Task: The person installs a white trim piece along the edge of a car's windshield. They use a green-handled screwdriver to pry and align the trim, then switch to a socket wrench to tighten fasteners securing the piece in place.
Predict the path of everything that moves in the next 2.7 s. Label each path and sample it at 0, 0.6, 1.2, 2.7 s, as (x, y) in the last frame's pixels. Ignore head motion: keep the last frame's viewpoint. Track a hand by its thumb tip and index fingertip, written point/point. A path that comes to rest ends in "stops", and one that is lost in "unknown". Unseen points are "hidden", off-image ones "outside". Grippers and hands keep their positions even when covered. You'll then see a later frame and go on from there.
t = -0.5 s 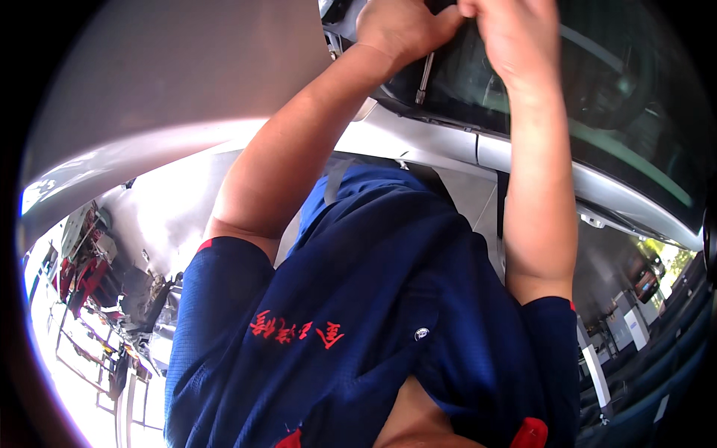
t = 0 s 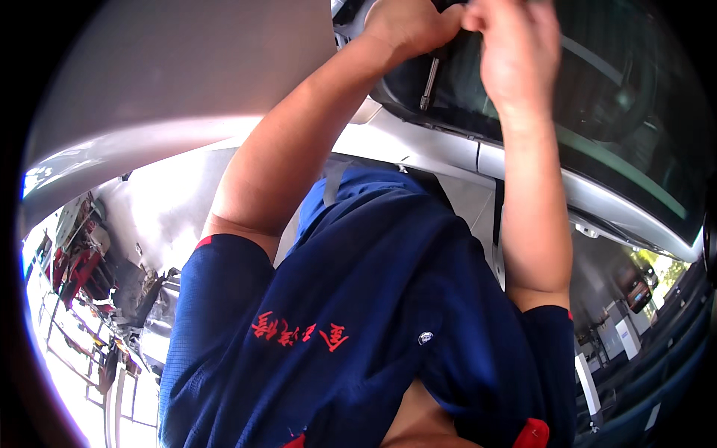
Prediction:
left hand: (461, 9)/(445, 0) (470, 12)/outside (466, 13)/(458, 3) (463, 16)/(455, 5)

